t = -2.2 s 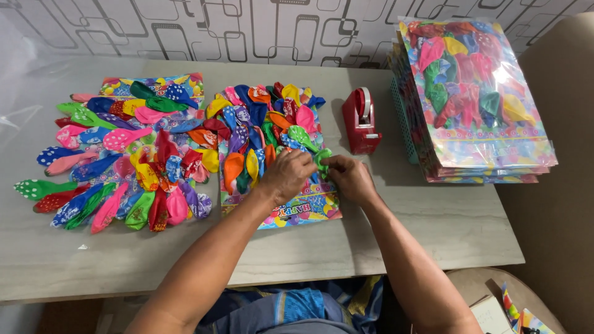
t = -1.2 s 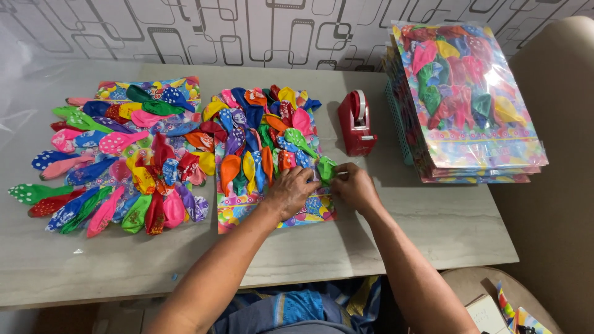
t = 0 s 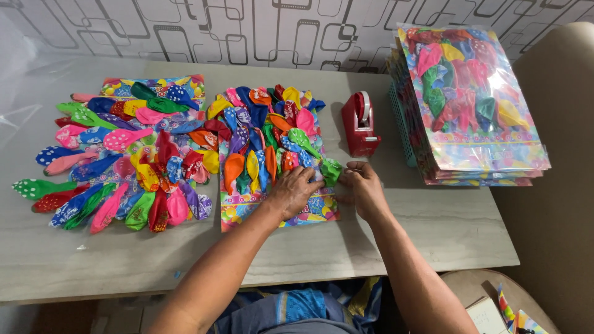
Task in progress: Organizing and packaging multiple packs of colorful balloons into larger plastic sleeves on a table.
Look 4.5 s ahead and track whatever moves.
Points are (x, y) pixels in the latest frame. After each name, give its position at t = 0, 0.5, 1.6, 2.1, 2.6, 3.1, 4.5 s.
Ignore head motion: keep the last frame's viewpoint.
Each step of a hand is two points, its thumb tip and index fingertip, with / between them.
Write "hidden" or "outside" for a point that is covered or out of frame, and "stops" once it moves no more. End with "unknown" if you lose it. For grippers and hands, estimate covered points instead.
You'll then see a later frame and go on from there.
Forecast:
left hand: (315, 188)/(320, 187) (311, 185)/(318, 186) (302, 190)/(313, 190) (306, 191)/(311, 185) (310, 194)/(313, 190) (315, 212)/(318, 189) (313, 213)/(320, 179)
right hand: (348, 172)/(348, 165) (336, 175)/(342, 168) (322, 187)/(329, 167) (313, 186)/(326, 164) (314, 182)/(323, 161) (322, 180)/(328, 158) (322, 179)/(327, 158)

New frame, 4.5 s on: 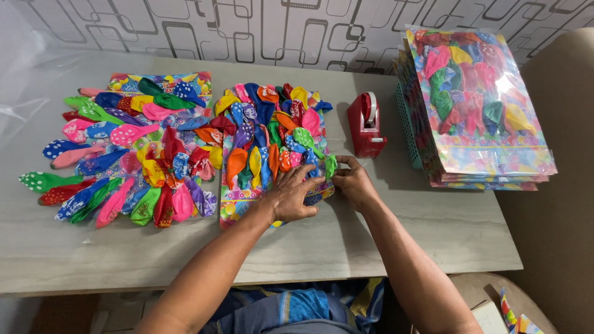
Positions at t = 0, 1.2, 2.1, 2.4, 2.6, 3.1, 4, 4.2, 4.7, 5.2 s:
Happy Toys card with rows of balloons: (275, 156) (276, 155) (279, 154) (283, 162) (283, 163) (287, 167) (289, 171) (288, 172) (287, 182) (284, 190)
light green balloon: (330, 166) (323, 172) (328, 173) (329, 173) (329, 173) (332, 178) (329, 180) (331, 183) (328, 189) (327, 200)
left hand: (318, 212)/(325, 179) (314, 222)/(326, 195) (305, 195)/(298, 177) (244, 150)/(235, 149) (236, 150)/(234, 146) (234, 145)/(236, 133) (245, 150)/(243, 120) (241, 150)/(243, 123) (240, 148)/(243, 139) (241, 160)/(248, 135)
right hand: (327, 179)/(332, 158) (326, 164)/(325, 157) (336, 159)/(337, 154) (331, 157)/(333, 152) (333, 156)/(334, 149) (334, 160)/(336, 156) (323, 161)/(327, 145) (324, 165)/(322, 148) (322, 161)/(318, 139) (312, 163)/(315, 120)

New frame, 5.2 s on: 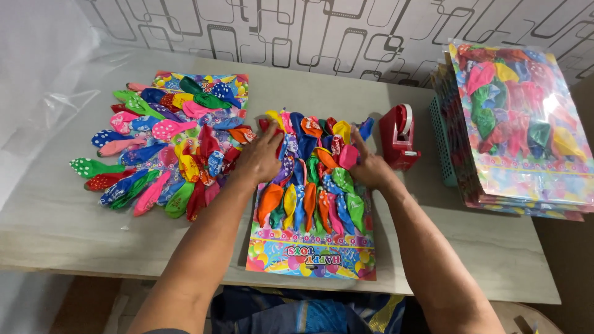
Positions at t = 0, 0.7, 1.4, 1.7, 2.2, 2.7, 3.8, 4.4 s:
Happy Toys card with rows of balloons: (313, 195) (314, 193) (314, 193) (314, 193) (314, 194) (319, 177) (317, 185) (317, 185)
light green balloon: (355, 209) (359, 209) (359, 209) (359, 209) (359, 209) (359, 195) hidden hidden
left hand: (273, 162)/(281, 137) (283, 136)/(280, 125) (291, 129)/(290, 120) (288, 155)/(289, 139) (264, 162)/(262, 162) (269, 147)/(268, 145) (298, 154)/(292, 138) (274, 159)/(269, 145)
right hand: (344, 170)/(350, 127) (358, 155)/(362, 133) (359, 154)/(355, 134) (341, 163)/(343, 145) (360, 170)/(365, 168) (365, 157)/(369, 150) (337, 167)/(347, 143) (321, 162)/(326, 146)

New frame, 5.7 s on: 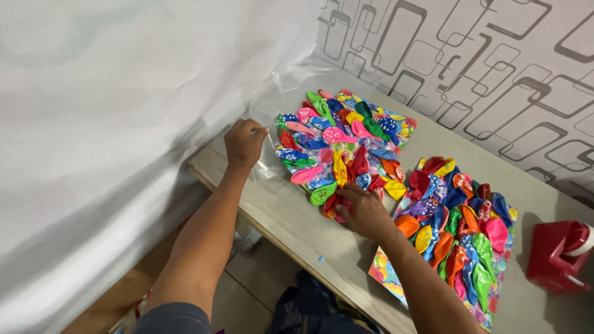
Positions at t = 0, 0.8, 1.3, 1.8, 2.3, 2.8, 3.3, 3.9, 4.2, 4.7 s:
clear plastic sleeve: (283, 121) (347, 119) (438, 166) (417, 149) (431, 161) (426, 156) (429, 158) (428, 153) (430, 154) (426, 159)
left hand: (266, 130)/(260, 131) (408, 111)/(407, 95) (376, 158)/(368, 136) (375, 148)/(376, 148) (412, 195)/(396, 148) (405, 162)/(383, 132) (414, 194)/(418, 176) (404, 178)/(406, 173) (406, 171)/(400, 173) (412, 205)/(409, 201)
right hand: (337, 203)/(335, 193) (378, 158)/(366, 155) (488, 198)/(478, 200) (497, 199)/(473, 199) (482, 211)/(485, 209) (473, 208)/(472, 221) (489, 203)/(481, 221) (473, 207)/(480, 202) (470, 214)/(466, 206) (469, 211)/(471, 204)

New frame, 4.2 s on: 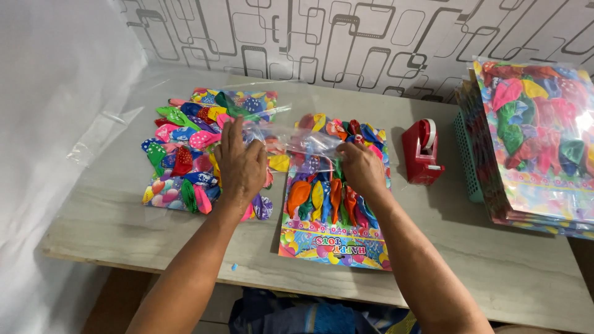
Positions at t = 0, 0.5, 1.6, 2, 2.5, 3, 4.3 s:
Happy Toys card with rows of balloons: (337, 193) (337, 193) (337, 193) (341, 191) (341, 188) (353, 189) (346, 188)
clear plastic sleeve: (280, 121) (282, 125) (298, 133) (296, 132) (298, 120) (310, 114) (312, 122)
left hand: (263, 147)/(260, 151) (290, 173)/(286, 171) (283, 170)/(265, 164) (291, 186)/(275, 180) (284, 154)/(285, 157) (285, 139)/(292, 143) (304, 144)/(312, 148)
right hand: (341, 156)/(336, 150) (337, 155)/(338, 146) (368, 165)/(366, 175) (386, 181)/(388, 176) (382, 176)/(384, 167) (376, 167)/(379, 151) (335, 154)/(339, 155)

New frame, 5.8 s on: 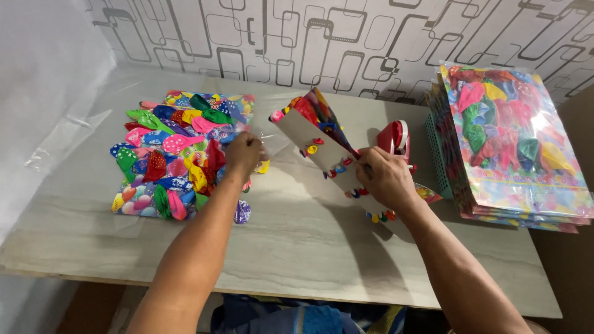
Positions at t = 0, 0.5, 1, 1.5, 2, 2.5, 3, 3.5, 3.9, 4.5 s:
Happy Toys card with rows of balloons: (351, 162) (359, 186) (351, 190) (339, 189) (330, 190) (326, 184) (322, 184) (310, 185) (295, 188) (291, 188)
clear plastic sleeve: (255, 135) (267, 124) (280, 123) (302, 126) (303, 129) (305, 135) (304, 131) (298, 127) (299, 126) (304, 127)
left hand: (259, 144)/(261, 142) (271, 125)/(272, 126) (298, 143)/(296, 144) (310, 169)/(307, 163) (295, 170)/(297, 166) (294, 186)/(297, 182) (298, 174)/(298, 173) (315, 174)/(296, 172) (305, 171)/(289, 168) (286, 170)/(283, 172)
right hand: (359, 166)/(363, 166) (347, 176)/(355, 182) (344, 166)/(348, 170) (338, 162)/(351, 148) (330, 164)/(332, 147) (331, 154)/(335, 141) (326, 156)/(329, 140) (316, 159)/(311, 143) (315, 180)/(308, 159) (345, 169)/(355, 172)

